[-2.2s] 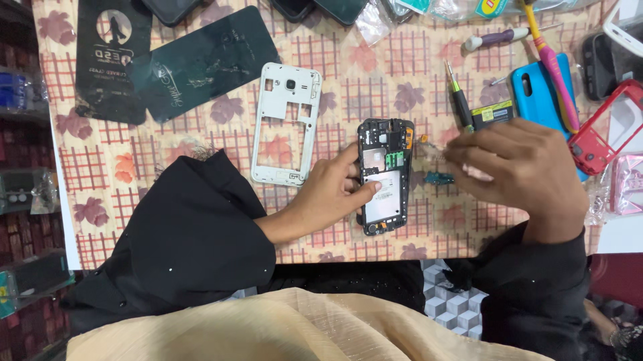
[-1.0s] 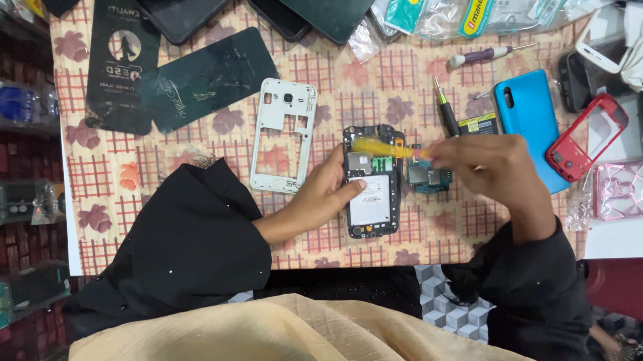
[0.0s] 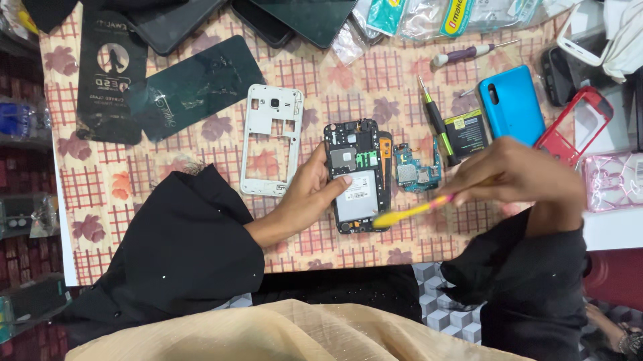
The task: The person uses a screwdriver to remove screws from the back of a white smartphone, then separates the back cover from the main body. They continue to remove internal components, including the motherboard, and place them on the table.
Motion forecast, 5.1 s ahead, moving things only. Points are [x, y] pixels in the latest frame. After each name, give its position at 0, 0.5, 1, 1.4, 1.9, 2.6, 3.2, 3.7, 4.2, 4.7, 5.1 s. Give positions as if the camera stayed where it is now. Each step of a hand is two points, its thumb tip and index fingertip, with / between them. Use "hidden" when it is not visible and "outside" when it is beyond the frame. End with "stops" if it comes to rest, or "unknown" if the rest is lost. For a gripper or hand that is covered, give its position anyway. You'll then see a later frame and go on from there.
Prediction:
pink and yellow toothbrush: [442, 201] [421, 183] [348, 55] [342, 80] [349, 88] [355, 87] [517, 52] [528, 83] [536, 95] stops
black phone chassis: [355, 176] [359, 176] [362, 182] [360, 182] [360, 181] [363, 184] [362, 176] [363, 176] [364, 177] [370, 181] [371, 183]
blue motherboard with metal shields: [413, 169] [413, 169] [413, 169] [413, 169] [413, 169] [413, 169] [413, 169] [413, 169] [420, 177] [386, 165] [371, 172]
left hand: [350, 179]/[353, 144] [353, 180]/[354, 146] [355, 185]/[354, 150] [355, 183]/[351, 151] [357, 182]/[353, 151] [359, 186]/[359, 148] [357, 174]/[357, 151] [359, 175]/[360, 144] [360, 177]/[361, 146] [365, 197]/[363, 154] [373, 204]/[368, 148]
right hand: [459, 204]/[445, 196] [435, 184]/[425, 172] [352, 58]/[365, 51] [346, 75]/[352, 65] [347, 71]/[356, 65] [352, 78]/[356, 64] [509, 66]/[524, 33] [475, 90]/[492, 81] [438, 196]/[428, 163] [395, 183]/[398, 153] [378, 187]/[384, 162]

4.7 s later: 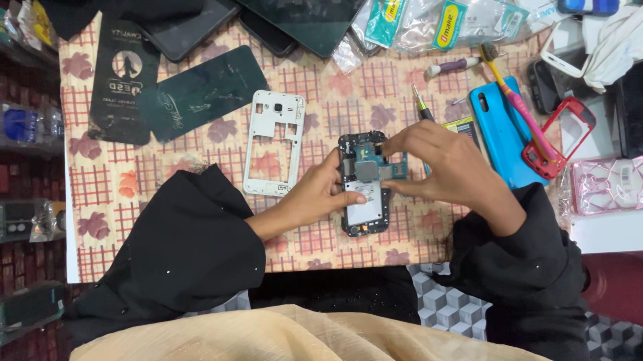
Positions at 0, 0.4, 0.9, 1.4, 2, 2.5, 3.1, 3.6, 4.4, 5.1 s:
black phone chassis: [364, 183] [364, 184] [365, 184] [364, 186] [363, 208] [363, 211] [361, 191] [351, 195] [353, 179] [355, 182]
blue motherboard with metal shields: [379, 166] [365, 173] [365, 168] [364, 167] [374, 191] [373, 194] [363, 170] [352, 174] [348, 159] [351, 161]
small blue sub-board with flex strip: [422, 183] [422, 183] [422, 183] [422, 183] [422, 183] [422, 183] [422, 183] [422, 183] [370, 229] [363, 227]
left hand: [359, 199]/[356, 158] [367, 205]/[361, 152] [366, 198]/[364, 154] [357, 181]/[364, 155] [364, 197]/[368, 189] [361, 201]/[366, 186] [358, 182]/[363, 163] [354, 183]/[354, 172] [348, 174]/[340, 155] [351, 175]/[343, 155]
right hand: [387, 183]/[389, 154] [371, 187]/[377, 162] [374, 184]/[379, 162] [373, 183]/[378, 162] [375, 169]/[370, 158] [372, 169]/[374, 170] [404, 154]/[397, 139] [410, 158]/[403, 144] [389, 243]/[384, 225] [389, 228]/[374, 220]

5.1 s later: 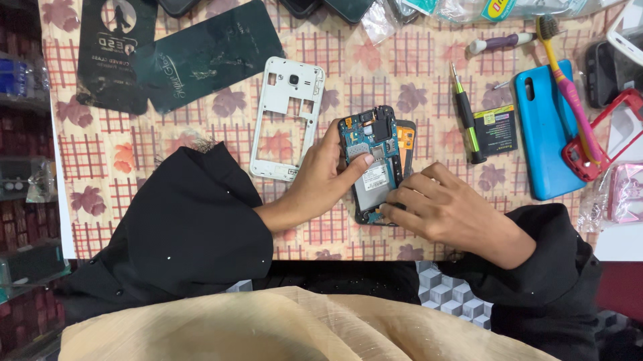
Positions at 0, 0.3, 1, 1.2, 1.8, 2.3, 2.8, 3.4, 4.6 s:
black phone chassis: [373, 164] [373, 165] [374, 166] [373, 166] [374, 168] [374, 167] [370, 165] [372, 158] [377, 140]
blue motherboard with metal shields: [369, 138] [370, 139] [371, 140] [371, 140] [372, 141] [372, 141] [366, 139] [363, 128] [372, 112]
small blue sub-board with flex strip: [378, 216] [378, 216] [380, 217] [379, 216] [377, 217] [377, 216] [380, 217] [392, 212] [397, 197]
left hand: [369, 157]/[362, 133] [369, 159]/[363, 136] [373, 161]/[366, 132] [372, 162]/[365, 133] [373, 162]/[365, 134] [369, 160]/[357, 134] [367, 156]/[364, 125] [363, 148]/[361, 116] [378, 196]/[373, 147]
right hand: [406, 218]/[390, 208] [408, 220]/[394, 210] [408, 216]/[393, 206] [405, 214]/[387, 207] [407, 218]/[380, 214] [402, 221]/[380, 213] [396, 213]/[392, 206] [403, 229]/[413, 123] [399, 206]/[417, 125]

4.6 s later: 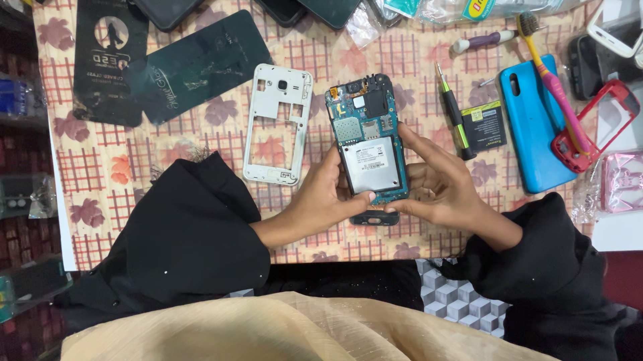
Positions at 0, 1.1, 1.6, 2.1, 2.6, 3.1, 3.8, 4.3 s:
black phone chassis: [367, 141] [375, 143] [388, 160] [389, 171] [385, 172] [388, 173] [387, 172] [382, 169]
blue motherboard with metal shields: [361, 114] [372, 117] [392, 136] [394, 151] [390, 150] [395, 154] [393, 154] [385, 148]
small blue sub-board with flex strip: [388, 197] [391, 197] [389, 210] [386, 218] [371, 222] [382, 219] stops
left hand: [371, 196]/[364, 149] [377, 205]/[369, 154] [375, 212]/[376, 165] [374, 220]/[375, 171] [373, 188]/[374, 186] [382, 216]/[376, 184] [379, 214]/[377, 180] [378, 211]/[373, 169]
right hand: [392, 205]/[404, 125] [408, 173]/[432, 103] [422, 156]/[413, 136] [417, 170]/[419, 145] [415, 176]/[400, 146] [417, 167]/[408, 159] [420, 169]/[411, 156] [402, 183]/[402, 149]

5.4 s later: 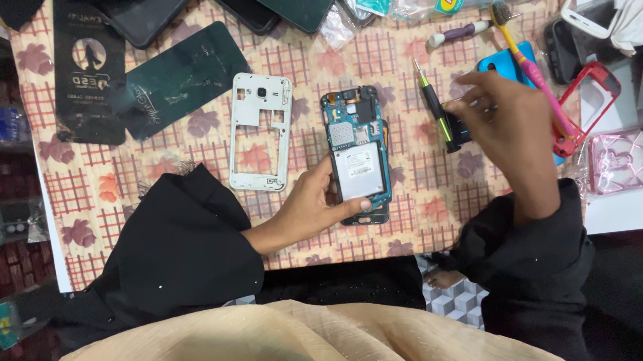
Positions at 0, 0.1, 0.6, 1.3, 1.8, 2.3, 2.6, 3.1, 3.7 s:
black phone chassis: [356, 149] [353, 147] [362, 149] [347, 131] [353, 134] [367, 138] [378, 139] [356, 174] [370, 152]
blue motherboard with metal shields: [353, 120] [349, 118] [360, 122] [345, 102] [352, 105] [368, 108] [381, 110] [354, 153] [374, 127]
small blue sub-board with flex strip: [378, 200] [375, 198] [379, 201] [366, 182] [365, 183] [372, 191] [378, 195] [368, 220] [369, 205]
green and black screwdriver: [433, 102] [433, 102] [482, 78] [439, 100] [436, 91] stops
left hand: [365, 205]/[358, 163] [362, 200]/[357, 158] [366, 203]/[361, 155] [350, 185]/[342, 132] [353, 183]/[340, 117] [356, 189]/[349, 121] [363, 186]/[352, 121] [330, 136]/[335, 127] [292, 102]/[275, 64]
right hand: [448, 105]/[461, 78] [427, 123]/[442, 88] [464, 97]/[481, 60] [458, 107]/[432, 88] [439, 105]/[430, 93] [417, 120]/[420, 82] [401, 143]/[410, 85] [381, 176]/[378, 119] [395, 157]/[405, 95]

